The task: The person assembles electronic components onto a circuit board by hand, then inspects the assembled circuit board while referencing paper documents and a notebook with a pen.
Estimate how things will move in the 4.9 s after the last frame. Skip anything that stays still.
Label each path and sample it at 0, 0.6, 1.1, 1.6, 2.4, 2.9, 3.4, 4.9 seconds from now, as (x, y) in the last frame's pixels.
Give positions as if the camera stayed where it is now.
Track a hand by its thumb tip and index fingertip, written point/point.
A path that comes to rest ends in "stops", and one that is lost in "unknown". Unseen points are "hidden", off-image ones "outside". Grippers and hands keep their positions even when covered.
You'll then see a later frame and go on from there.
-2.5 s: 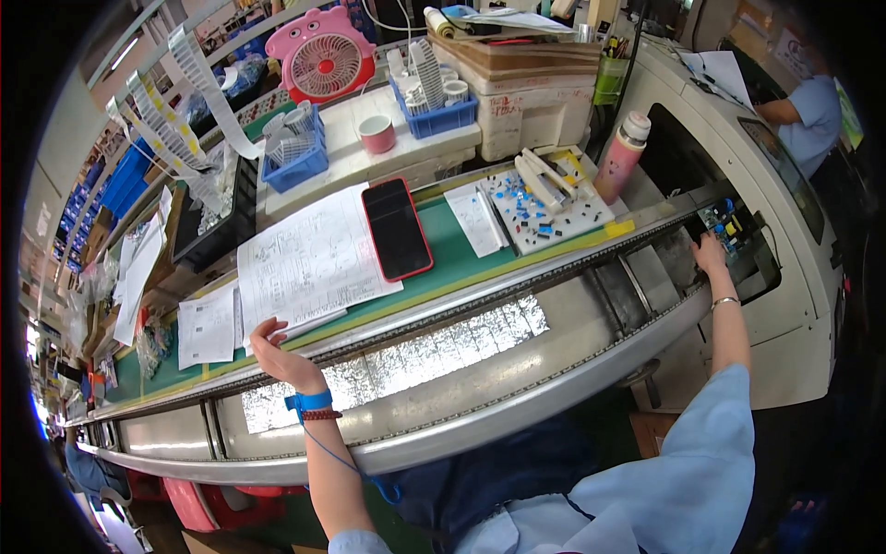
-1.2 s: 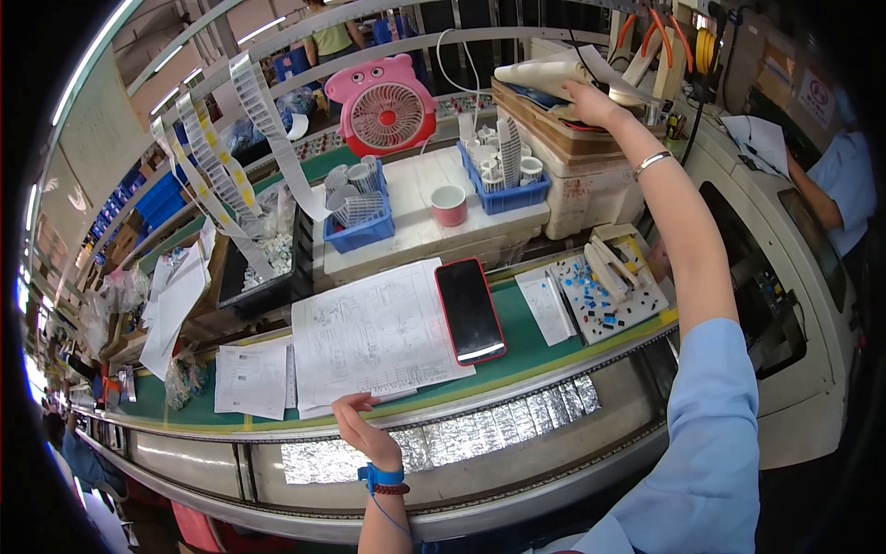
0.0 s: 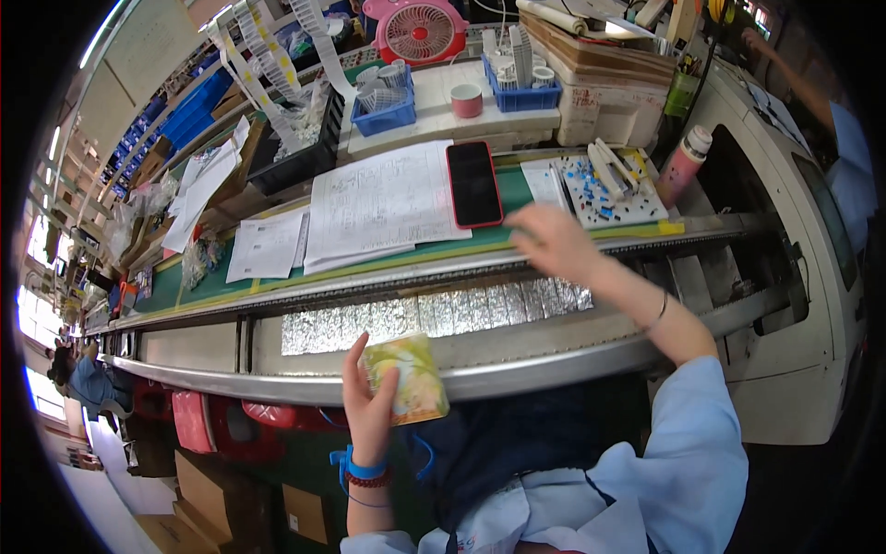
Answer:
small spiral notebook with green-yellow cover: (403, 379) (396, 392) (400, 401) (400, 403) (393, 404) (403, 398) (414, 400) (417, 403)
white pen: (562, 188) (565, 169) (437, 350) (421, 362) (434, 348) (434, 333) (429, 380) (434, 382)
left hand: (396, 373)/(365, 336) (423, 399)/(372, 375) (390, 422)/(362, 397) (384, 431)/(363, 400) (365, 459)/(372, 420) (429, 410)/(422, 400) (441, 409)/(435, 394) (449, 407)/(458, 400)
right hand: (517, 244)/(512, 222) (558, 178)/(551, 169) (430, 363)/(429, 357) (420, 393)/(416, 372) (429, 373)/(425, 355) (431, 348)/(423, 325) (418, 384)/(401, 369) (424, 383)/(404, 374)

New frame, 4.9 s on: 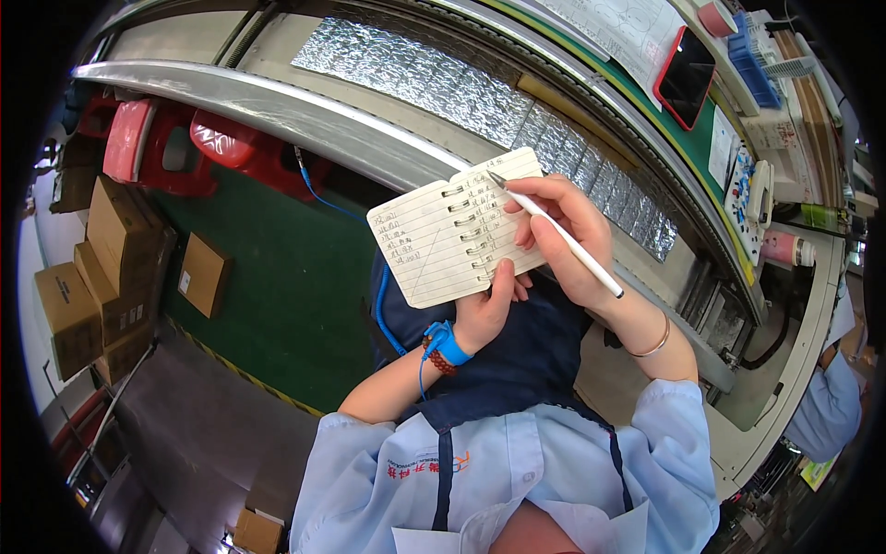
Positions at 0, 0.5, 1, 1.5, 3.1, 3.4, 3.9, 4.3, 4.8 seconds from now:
white pen: (555, 233) (556, 236) (555, 237) (554, 238) (585, 264) (582, 264) (584, 266) (586, 264) (591, 263)

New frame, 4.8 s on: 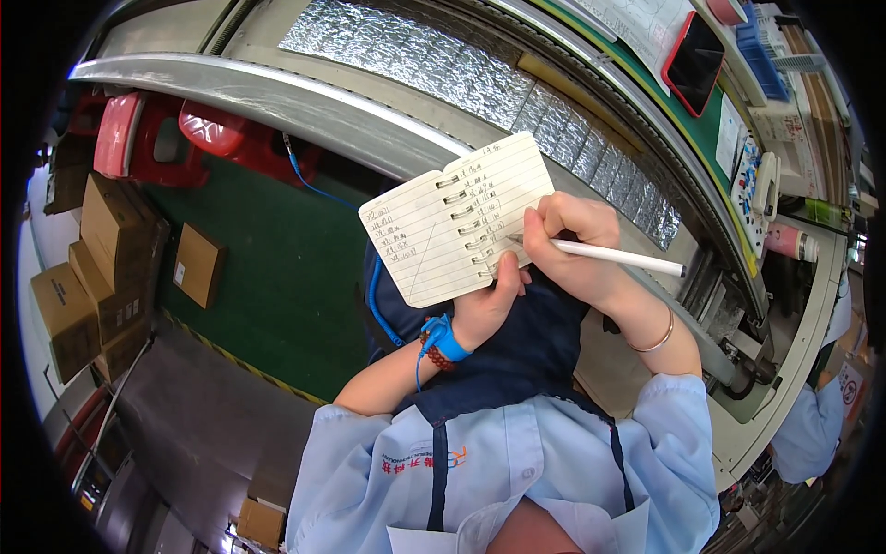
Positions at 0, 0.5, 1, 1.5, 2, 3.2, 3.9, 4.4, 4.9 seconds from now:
white pen: (597, 253) (589, 253) (592, 255) (592, 258) (597, 253) (600, 254) (598, 256) (618, 232) (592, 262)
left hand: (506, 255)/(513, 230) (506, 256)/(507, 223) (506, 255)/(510, 226) (508, 257)/(513, 237) (505, 254)/(512, 230) (509, 257)/(513, 238) (511, 257)/(516, 246) (512, 258)/(520, 249) (506, 258)/(515, 234)
right hand: (524, 217)/(558, 241) (516, 213)/(554, 238) (520, 213)/(552, 241) (524, 215)/(553, 242) (528, 212)/(558, 238) (529, 211)/(560, 237) (526, 219)/(555, 238) (542, 207)/(574, 231) (518, 226)/(554, 253)

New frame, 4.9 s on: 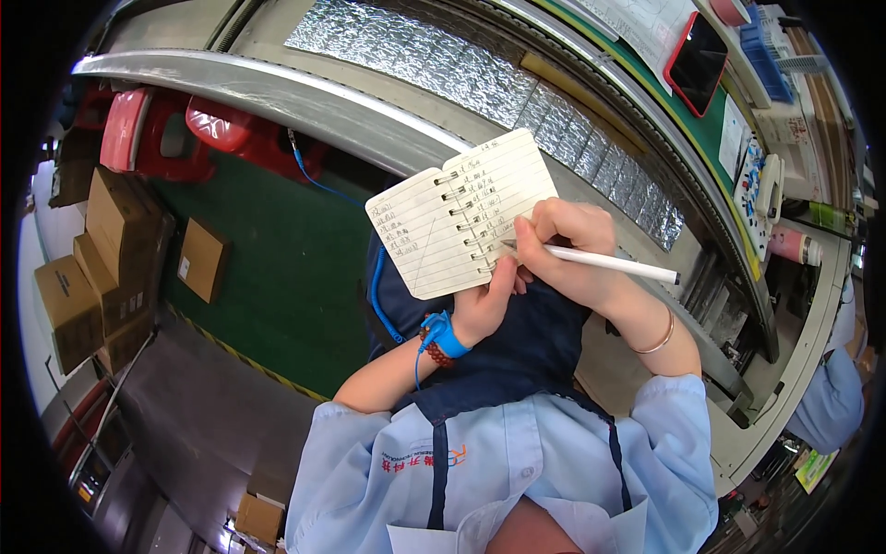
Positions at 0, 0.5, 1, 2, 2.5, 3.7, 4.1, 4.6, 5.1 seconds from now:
small spiral notebook with green-yellow cover: (461, 213) (461, 215) (459, 215) (464, 203) (655, 192) (705, 263) (692, 279) (783, 188) (831, 129)
white pen: (591, 259) (588, 260) (589, 260) (638, 210) (690, 259) (689, 312) (711, 361) (798, 234) (822, 92)
left hand: (506, 255)/(516, 231) (509, 255)/(518, 229) (508, 258)/(517, 229) (484, 241)/(481, 222) (584, 224)/(617, 169) (690, 269)/(700, 244) (670, 282)/(699, 243) (768, 202)/(774, 162) (829, 133)/(824, 114)
right hand: (517, 223)/(554, 250) (513, 227)/(544, 252) (516, 224)/(546, 248) (562, 180)/(577, 199) (714, 239)/(663, 202) (684, 316)/(704, 242) (687, 355)/(775, 263) (797, 203)/(821, 185) unknown

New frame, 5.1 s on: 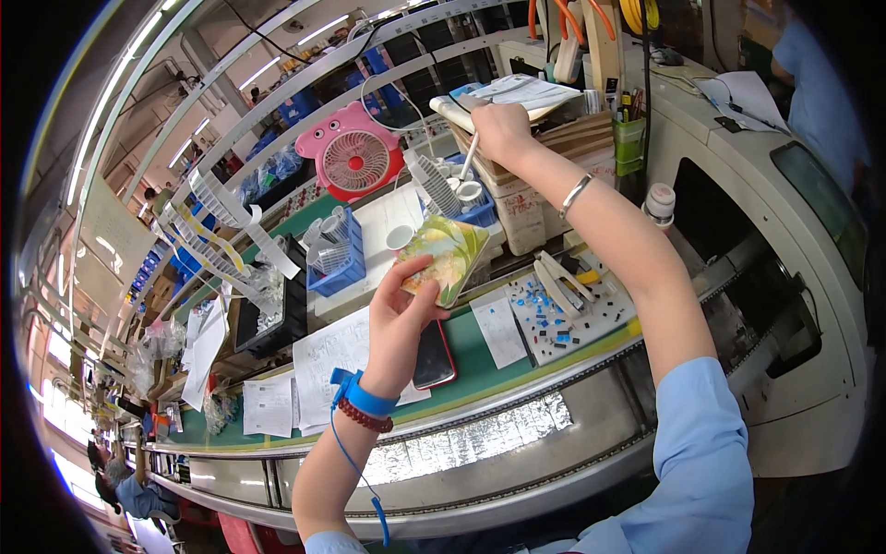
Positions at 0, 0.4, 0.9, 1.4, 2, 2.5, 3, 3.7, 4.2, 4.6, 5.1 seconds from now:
small spiral notebook with green-yellow cover: (443, 258) (427, 186) (460, 138) (492, 131) hidden hidden hidden hidden hidden hidden hidden
white pen: (471, 150) (474, 148) (486, 101) (484, 92) (516, 314) (523, 318) hidden hidden (506, 342) stops
bundle of papers with rolled edge: (501, 100) (497, 100) (477, 84) (477, 87) (489, 96) stops
left hand: (434, 285)/(433, 260) (424, 202)/(422, 187) (463, 143)/(434, 138) (485, 123)/(473, 134) (268, 262)/(262, 227) unknown
right hand: (476, 136)/(483, 123) (483, 135)/(482, 127) (488, 82)/(481, 73) (490, 83)/(489, 64) (521, 300)/(521, 288) (523, 299)/(509, 295) (430, 430)/(415, 435) (434, 534)/(417, 550) (428, 540)/(403, 550) (437, 540)/(409, 548) (443, 537)/(422, 546)

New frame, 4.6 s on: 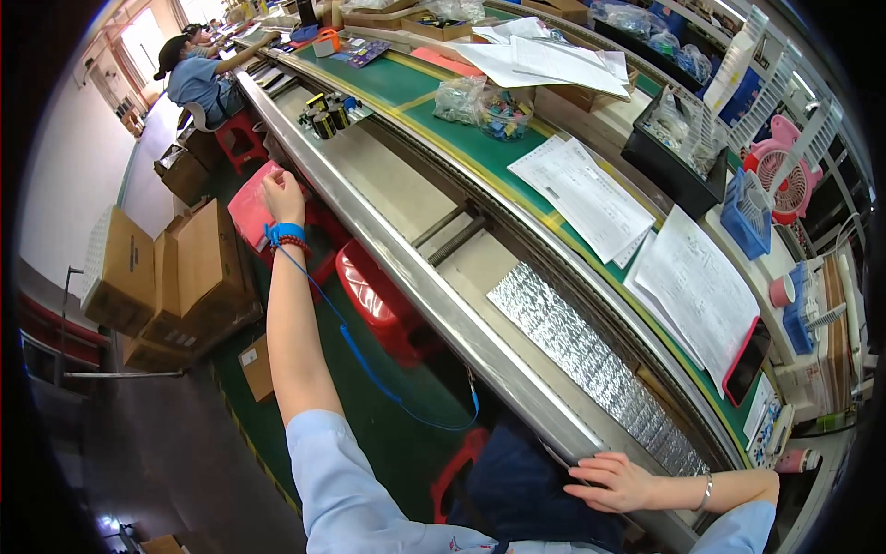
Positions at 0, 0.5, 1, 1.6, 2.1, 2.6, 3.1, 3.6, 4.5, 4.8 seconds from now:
green circuit board with large capacitors: (331, 115) (331, 115) (331, 115) (344, 125) (377, 148) (469, 228) (607, 346) (678, 419) (679, 431) (666, 425)
left hand: (284, 171)/(280, 172) (306, 156)/(299, 153) (312, 161)/(296, 151) (318, 161)/(311, 145) (341, 181)/(341, 172) (399, 238)/(405, 230) (487, 331)/(499, 324) (574, 425)/(589, 417) (602, 471)/(623, 458) (597, 474)/(617, 466)
right hand: (587, 499)/(566, 489) (591, 499)/(569, 494) (595, 507)/(574, 496) (591, 505)/(570, 498) (589, 490)/(559, 488) (635, 506)/(639, 501) (676, 524)/(689, 514) (699, 507)/(709, 495) (683, 379)/(686, 370) (707, 396)/(708, 393)

